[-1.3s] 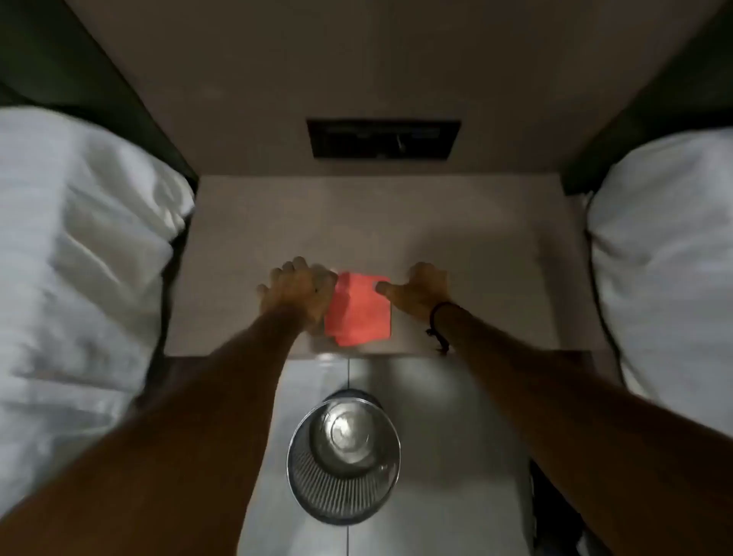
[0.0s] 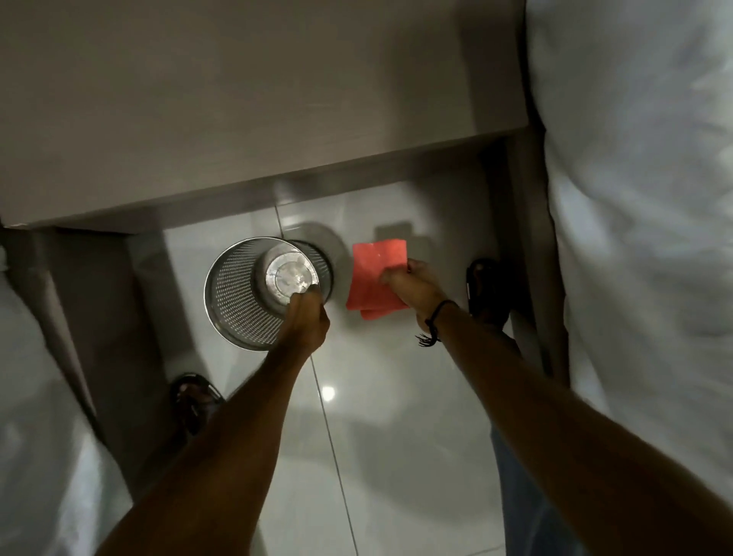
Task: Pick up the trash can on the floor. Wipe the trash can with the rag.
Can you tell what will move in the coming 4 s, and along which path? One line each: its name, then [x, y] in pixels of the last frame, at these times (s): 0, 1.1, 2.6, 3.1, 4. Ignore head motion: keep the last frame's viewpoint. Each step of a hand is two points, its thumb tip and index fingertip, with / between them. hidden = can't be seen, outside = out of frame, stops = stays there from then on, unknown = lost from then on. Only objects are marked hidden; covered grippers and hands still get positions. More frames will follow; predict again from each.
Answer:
red-orange rag: [377, 277] [239, 321] [243, 298] [241, 323] [296, 257]
perforated metal trash can: [268, 292] [254, 310] [262, 323] [260, 334] [216, 296]
left hand: [309, 309]/[313, 299] [150, 313]/[214, 292] [199, 299]/[250, 296] [170, 295]/[232, 291] [268, 269]/[274, 272]
right hand: [382, 280]/[379, 276] [246, 353]/[235, 321] [242, 320]/[239, 284] [246, 350]/[233, 312] [305, 247]/[301, 244]

